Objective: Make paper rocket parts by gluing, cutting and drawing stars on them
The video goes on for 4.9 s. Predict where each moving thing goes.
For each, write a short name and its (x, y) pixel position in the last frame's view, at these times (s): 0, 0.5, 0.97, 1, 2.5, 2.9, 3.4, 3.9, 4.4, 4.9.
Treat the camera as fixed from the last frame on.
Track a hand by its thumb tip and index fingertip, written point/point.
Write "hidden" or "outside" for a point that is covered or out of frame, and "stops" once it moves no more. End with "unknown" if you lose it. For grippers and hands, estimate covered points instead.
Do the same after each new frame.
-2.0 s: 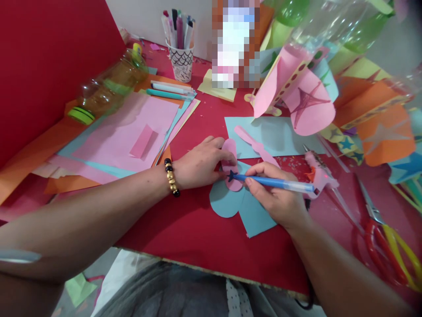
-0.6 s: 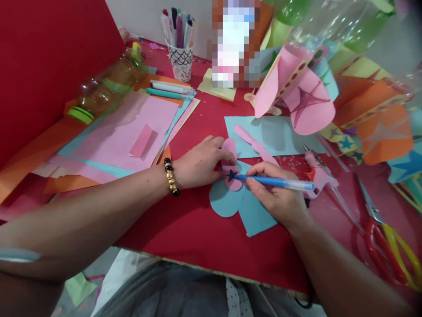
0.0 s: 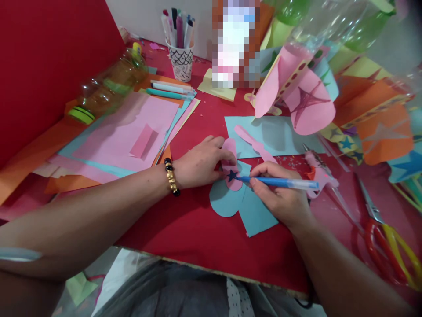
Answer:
blue pen: (278, 182) (275, 182) (278, 181) (278, 181) (295, 173) (310, 171) (306, 167) (305, 166) (299, 168) (274, 175)
pink rounded paper cutout with star: (231, 166) (231, 165) (231, 165) (231, 165) (231, 165) (234, 166) (246, 148) (248, 162) (240, 173) (243, 180)
left hand: (228, 173)/(235, 166) (227, 173)/(236, 166) (229, 172)/(236, 166) (229, 172)/(235, 166) (226, 171)/(234, 165) (227, 156)/(237, 154) (220, 144)/(232, 134) (231, 159)/(226, 160) (237, 168)/(237, 173) (231, 173)/(250, 163)
right hand: (251, 179)/(252, 181) (251, 179)/(251, 180) (251, 177)/(251, 179) (251, 177)/(251, 179) (268, 167)/(266, 169) (291, 155)/(279, 149) (288, 157)/(281, 148) (286, 158)/(281, 147) (276, 164)/(279, 149) (256, 181)/(257, 160)

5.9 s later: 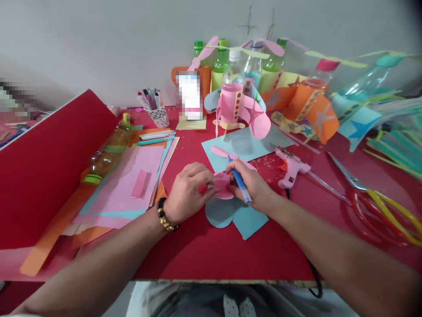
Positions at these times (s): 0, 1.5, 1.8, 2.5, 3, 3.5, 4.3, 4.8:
blue pen: (239, 180) (259, 166) (253, 171) (251, 175) (248, 177) stops
pink rounded paper cutout with star: (222, 185) (222, 178) (218, 175) stops
left hand: (219, 186)/(214, 186) (215, 192)/(223, 190) (213, 193)/(225, 189) (214, 195)/(226, 191) (212, 195)/(225, 194) (213, 197)/(226, 196) (212, 198)/(226, 198) (212, 200)/(226, 198)
right hand: (231, 189)/(227, 176) (245, 160)/(237, 159) (235, 171)/(235, 172) (234, 178)/(235, 179) (231, 179)/(231, 180) stops

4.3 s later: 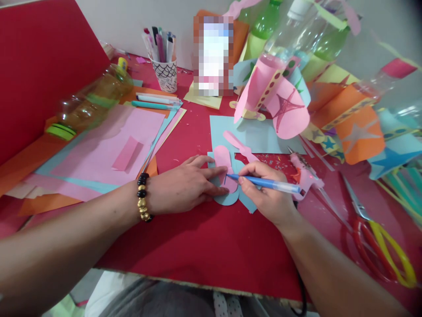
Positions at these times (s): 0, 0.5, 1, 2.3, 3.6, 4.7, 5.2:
right hand: (241, 180)/(241, 179) (240, 179)/(239, 178) (242, 180)/(242, 183) (236, 183)/(235, 185) (243, 180)/(243, 183) (243, 185)/(246, 189) (246, 182)/(247, 187)

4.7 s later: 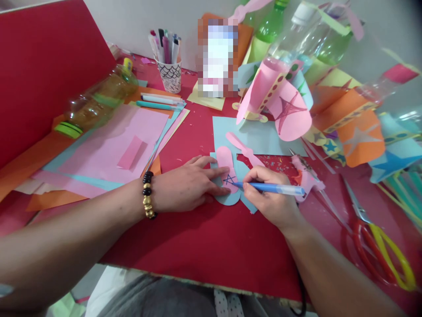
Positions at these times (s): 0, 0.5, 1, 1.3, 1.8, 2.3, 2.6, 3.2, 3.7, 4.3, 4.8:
right hand: (245, 185)/(248, 189) (248, 183)/(249, 188) (249, 179)/(249, 183) (248, 180)/(247, 183) (244, 183)/(245, 187) (242, 186)/(243, 190) (240, 187)/(241, 191) (240, 184)/(240, 188) (238, 188)/(238, 191) (241, 186)/(242, 190) (241, 184)/(240, 186)

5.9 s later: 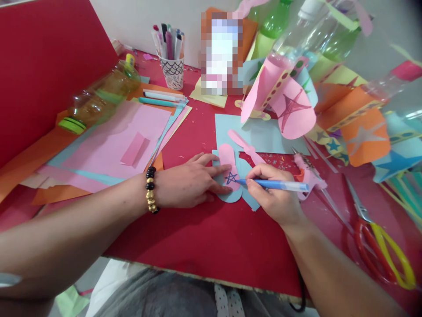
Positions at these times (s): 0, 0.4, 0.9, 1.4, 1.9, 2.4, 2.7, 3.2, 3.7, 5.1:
right hand: (250, 181)/(250, 185) (250, 181)/(251, 187) (246, 178)/(246, 179) (244, 178)/(243, 179) (244, 178)/(244, 180) (244, 178)/(244, 179) (245, 178)/(244, 179) (243, 180)/(243, 181) (244, 180)/(244, 182) (247, 178)/(247, 181)

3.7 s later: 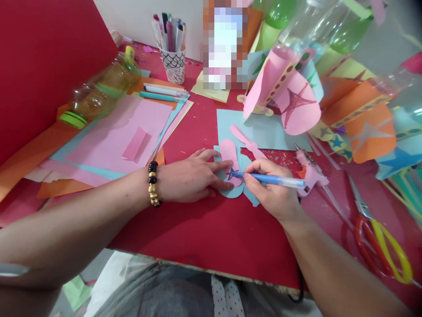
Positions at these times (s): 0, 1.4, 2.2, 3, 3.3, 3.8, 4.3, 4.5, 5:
blue pen: (268, 179) (274, 178) (279, 177) (275, 178) (273, 179) (270, 181) (272, 181) (270, 182) (269, 183)
right hand: (245, 176)/(245, 178) (249, 174)/(249, 177) (254, 171)/(255, 174) (251, 173)/(252, 176) (250, 175)/(250, 178) (246, 177)/(246, 179) (247, 176)/(247, 179) (244, 179)/(244, 180) (243, 179)/(244, 181)

